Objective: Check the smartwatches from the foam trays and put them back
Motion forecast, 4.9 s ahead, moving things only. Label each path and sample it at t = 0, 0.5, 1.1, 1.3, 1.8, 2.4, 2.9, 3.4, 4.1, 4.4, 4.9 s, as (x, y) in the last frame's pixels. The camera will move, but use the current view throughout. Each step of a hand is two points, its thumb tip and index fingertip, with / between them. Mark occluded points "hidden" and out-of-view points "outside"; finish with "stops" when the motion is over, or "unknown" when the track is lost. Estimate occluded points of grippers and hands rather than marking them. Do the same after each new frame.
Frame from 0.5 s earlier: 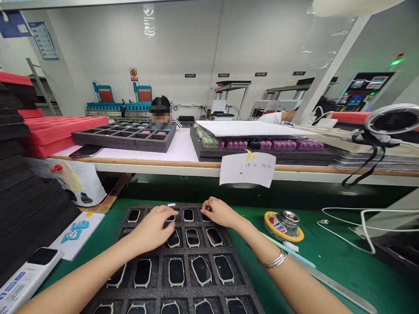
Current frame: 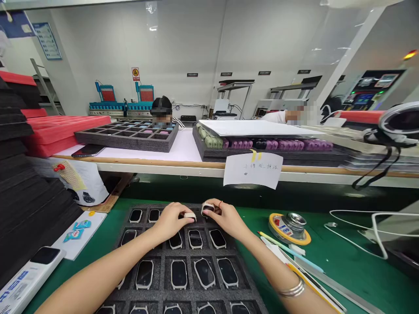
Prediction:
silver smartwatch body: (189, 215) (158, 223) (154, 223) (155, 225) (155, 224) (155, 225) (155, 225) (156, 226) (165, 220) (168, 220) (169, 223)
silver smartwatch body: (208, 209) (178, 220) (175, 226) (177, 223) (176, 224) (177, 227) (177, 227) (178, 228) (188, 220) stops
left hand: (194, 218)/(192, 215) (159, 201)/(171, 228) (160, 203)/(170, 230) (162, 206)/(171, 228) (161, 206)/(170, 229) (160, 208)/(169, 228) (160, 209)/(169, 229) (160, 210)/(169, 230) (167, 209)/(176, 213) (173, 223)/(180, 212) (178, 223)/(182, 214)
right hand: (203, 212)/(204, 208) (185, 223)/(177, 204) (188, 230)/(178, 214) (190, 228)/(180, 210) (190, 230)/(180, 212) (189, 232)/(180, 213) (188, 231)/(178, 213) (189, 231)/(178, 213) (191, 215)/(184, 210) (190, 217)/(184, 208) (187, 221)/(183, 212)

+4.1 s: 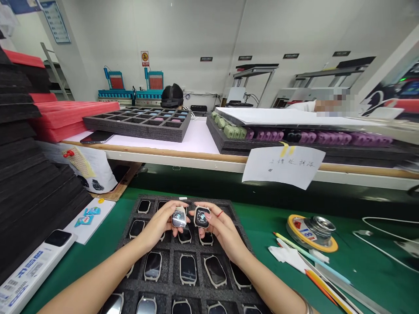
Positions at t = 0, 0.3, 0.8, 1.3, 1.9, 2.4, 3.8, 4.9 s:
silver smartwatch body: (179, 217) (182, 218) (183, 221) (184, 220) (204, 210) hidden hidden hidden
silver smartwatch body: (202, 217) (202, 218) (200, 219) (202, 218) (222, 211) stops
silver smartwatch body: (162, 205) (162, 205) (162, 205) (162, 205) (162, 205) (166, 208) (165, 220) (163, 221)
silver smartwatch body: hidden hidden hidden hidden hidden (181, 208) (191, 217) (191, 220)
left hand: (178, 203)/(186, 207) (184, 218)/(191, 207) (189, 219)/(193, 208) (183, 209)/(193, 208) (209, 217)/(209, 201) (169, 207)/(161, 201) (167, 199)/(175, 222) (162, 194)/(173, 221)
right hand: (204, 211)/(196, 204) (203, 213)/(195, 202) (199, 217)/(194, 206) (204, 212)/(196, 204) (224, 213)/(216, 201) (177, 206)/(181, 204) (197, 217)/(187, 197) (196, 222)/(185, 203)

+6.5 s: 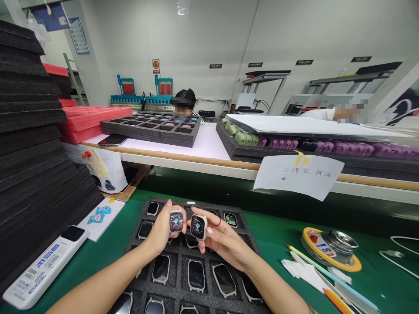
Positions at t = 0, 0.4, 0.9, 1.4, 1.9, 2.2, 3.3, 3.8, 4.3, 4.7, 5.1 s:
silver smartwatch body: (176, 222) (175, 219) (188, 217) (189, 218) (188, 218) (180, 210) (173, 212) (173, 212) hidden hidden hidden
silver smartwatch body: (198, 227) (198, 223) (205, 218) (205, 219) (204, 219) (201, 208) (192, 213) stops
silver smartwatch body: (153, 208) (153, 208) (153, 208) (153, 208) (153, 208) (153, 208) (155, 209) (159, 207) (179, 224) stops
silver smartwatch body: hidden hidden hidden hidden hidden hidden (237, 239) (213, 213) (200, 219) stops
left hand: (174, 198)/(183, 222) (176, 196)/(183, 219) (188, 213)/(194, 207) (191, 216)/(197, 206) (192, 213)/(196, 205) (186, 219)/(188, 201) (156, 204)/(154, 204) (166, 210)/(161, 208) (177, 195)/(186, 224) (173, 195)/(187, 221) (172, 195)/(185, 222)
right hand: (205, 228)/(193, 209) (205, 222)/(194, 205) (206, 215)/(199, 206) (204, 216)/(198, 206) (207, 213)/(198, 205) (194, 217)/(193, 197) (235, 239)/(240, 239) (212, 207)/(202, 200) (208, 220)/(197, 200) (208, 222)/(196, 205) (208, 224)/(197, 205)

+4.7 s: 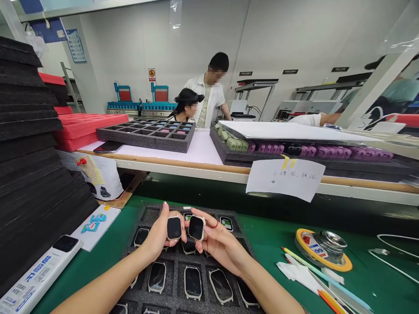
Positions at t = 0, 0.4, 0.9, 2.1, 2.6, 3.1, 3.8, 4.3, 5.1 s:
silver smartwatch body: (174, 228) (172, 228) (171, 226) (171, 227) (170, 227) (180, 221) (185, 223) (184, 225) (169, 223)
silver smartwatch body: (196, 228) (197, 227) (195, 231) (195, 232) (196, 230) (202, 223) (202, 225) (201, 225) (236, 248)
left hand: (168, 201)/(182, 226) (167, 201)/(181, 228) (166, 200)/(179, 226) (168, 200)/(178, 226) (167, 200)/(178, 226) (180, 208)/(187, 212) (188, 220)/(192, 215) (187, 217)/(192, 214) (175, 227)/(175, 223)
right hand: (203, 227)/(191, 210) (203, 229)/(192, 210) (201, 231)/(189, 213) (202, 234)/(189, 212) (203, 230)/(191, 211) (205, 216)/(196, 211) (201, 222)/(195, 212) (203, 219)/(195, 212) (228, 242)/(220, 233)

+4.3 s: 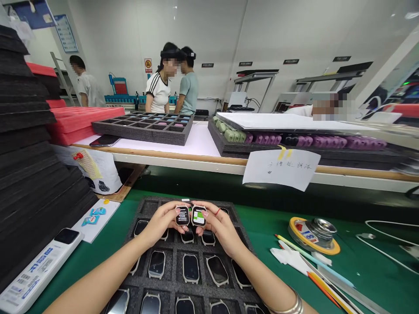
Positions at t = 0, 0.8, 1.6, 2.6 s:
silver smartwatch body: (183, 215) (168, 214) (149, 207) (149, 207)
silver smartwatch body: (199, 215) (232, 236) hidden hidden
silver smartwatch body: (187, 235) (187, 235) (171, 211) (170, 217)
silver smartwatch body: (208, 237) (208, 237) (198, 209) (194, 217)
left hand: (185, 208)/(190, 206) (173, 218)/(174, 214) (176, 190)/(181, 207) (167, 193)/(179, 218)
right hand: (200, 210)/(193, 203) (225, 230)/(217, 223) (200, 202)/(190, 195) (200, 218)/(190, 200)

